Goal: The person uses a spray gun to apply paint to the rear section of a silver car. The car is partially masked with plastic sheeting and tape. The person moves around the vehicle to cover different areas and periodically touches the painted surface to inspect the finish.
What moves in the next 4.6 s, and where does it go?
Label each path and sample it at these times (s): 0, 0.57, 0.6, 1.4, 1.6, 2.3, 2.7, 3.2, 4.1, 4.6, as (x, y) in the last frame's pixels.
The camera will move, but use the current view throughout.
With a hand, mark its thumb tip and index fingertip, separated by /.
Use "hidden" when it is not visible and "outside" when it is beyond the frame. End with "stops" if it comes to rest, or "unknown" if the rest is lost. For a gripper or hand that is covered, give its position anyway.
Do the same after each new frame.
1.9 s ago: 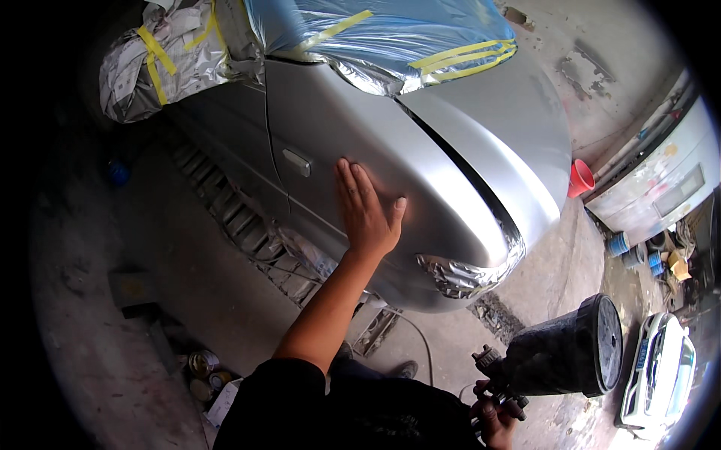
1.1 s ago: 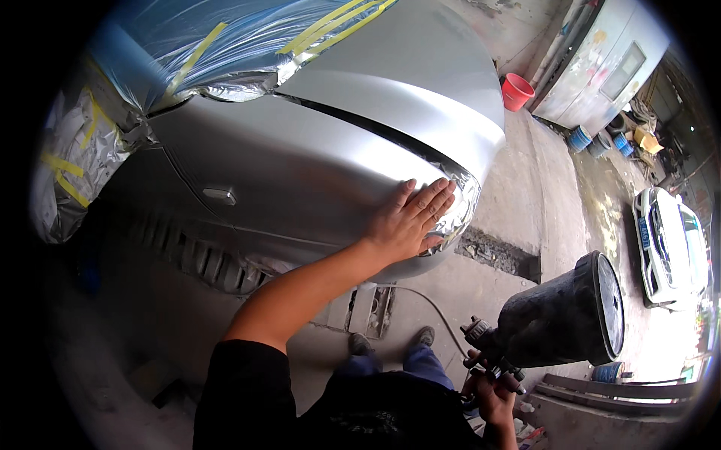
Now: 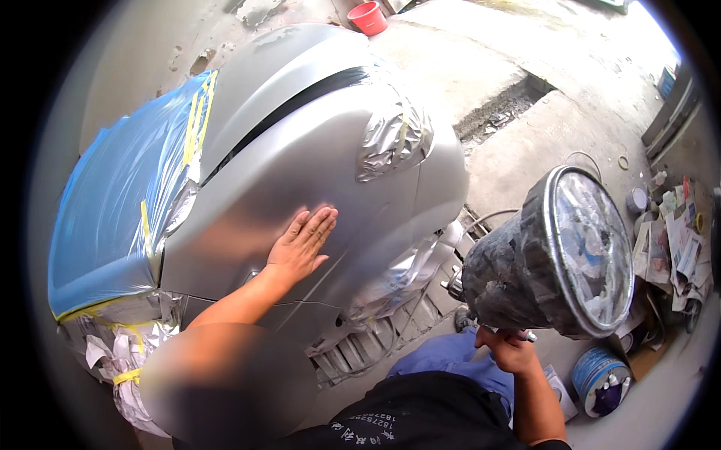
spray gun with paint-stained cup: (532, 268) (501, 328) (498, 333) (407, 368) (404, 370) (407, 368) (419, 371) (463, 354) (425, 379) (416, 372)
left hand: (327, 254)/(333, 214) (367, 225)/(379, 189) (372, 223)/(385, 187) (387, 247)/(400, 217) (383, 277)/(398, 249) (403, 249)/(414, 221) (371, 335)/(384, 316) (357, 270)/(368, 241) (359, 262)/(363, 233) (377, 232)/(384, 201)
right hand: (485, 335)/(483, 335) (453, 362)/(454, 358) (451, 363)/(452, 359) (433, 381)/(437, 364) (432, 382)/(436, 365) (431, 384)/(435, 367) (428, 388)/(435, 372) (431, 388)/(431, 384) (400, 401)/(404, 393) (401, 397)/(401, 395)

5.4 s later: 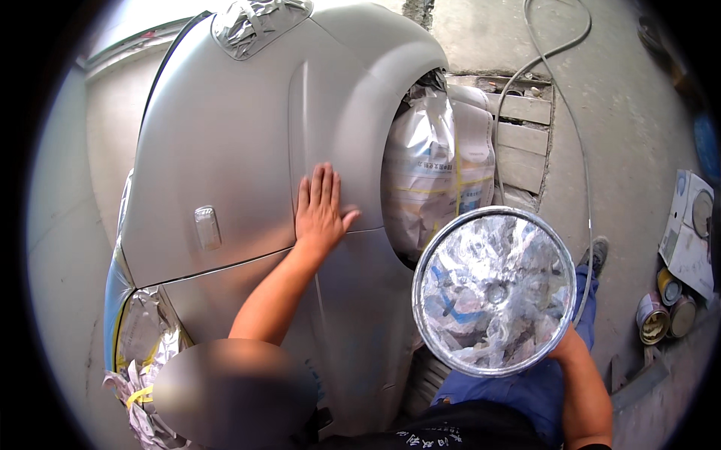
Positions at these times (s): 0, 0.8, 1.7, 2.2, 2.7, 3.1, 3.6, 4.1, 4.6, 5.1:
spray gun with paint-stained cup: (495, 292) (486, 328) (450, 397) (439, 414) (447, 390) (435, 396) (424, 395) (419, 397) (422, 395) (423, 393)
left hand: (356, 215)/(335, 174) (400, 156)/(397, 118) (401, 344)/(400, 341) (342, 292)/(326, 266) (367, 295)/(356, 268) (249, 270)/(208, 258) (356, 275)/(334, 250) (375, 262)/(360, 237) (378, 277)/(364, 253) (393, 280)/(386, 255)
right hand: (521, 324)/(515, 298) (515, 327)/(512, 300) (501, 383)/(497, 365) (469, 394)/(470, 380) (453, 385)/(456, 373) (446, 389)/(448, 380) (450, 389)/(451, 379) (449, 390)/(453, 380) (454, 389)/(458, 379) (457, 388)/(461, 377)

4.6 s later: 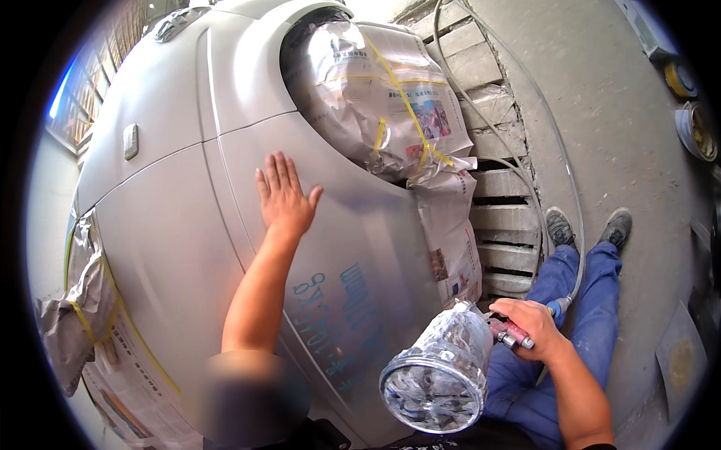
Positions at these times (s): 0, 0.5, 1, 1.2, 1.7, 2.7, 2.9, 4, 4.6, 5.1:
spray gun with paint-stained cup: (446, 359) (448, 355) (449, 357) (453, 354) (459, 349) (459, 346) (459, 354) (478, 356) (533, 385) hidden
left hand: (330, 196)/(298, 164) (356, 202)/(332, 168) (387, 205)/(375, 169) (405, 222)/(402, 187) (423, 261)/(419, 230) (372, 241)/(369, 207) (309, 164)/(279, 135) (439, 265)/(436, 244) (448, 313)/(447, 306) (450, 277)/(453, 276)
right hand: (501, 333)/(497, 307) (507, 331)/(502, 305) (510, 330)/(504, 305) (514, 326)/(509, 302) (520, 323)/(515, 300) (520, 323)/(515, 296) (518, 324)/(513, 297) (537, 333)/(529, 302) (566, 375)/(562, 338) (683, 295)/(678, 263)

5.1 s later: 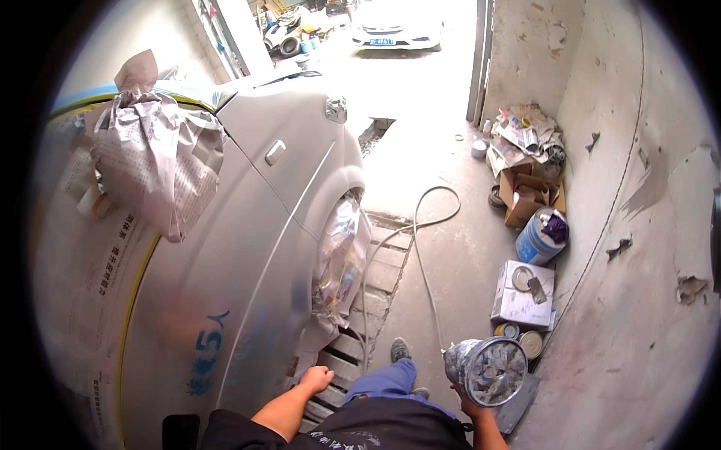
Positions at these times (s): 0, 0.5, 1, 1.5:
spray gun with paint-stained cup: (483, 369) (484, 333) (483, 287) (504, 262)
left hand: (332, 373)/(328, 375) (359, 312)/(353, 317) (363, 352)/(359, 355) (398, 343)/(392, 348)
right hand: (458, 390)/(456, 381) (468, 360)/(464, 354) (486, 316)/(482, 308) (499, 298)/(496, 288)

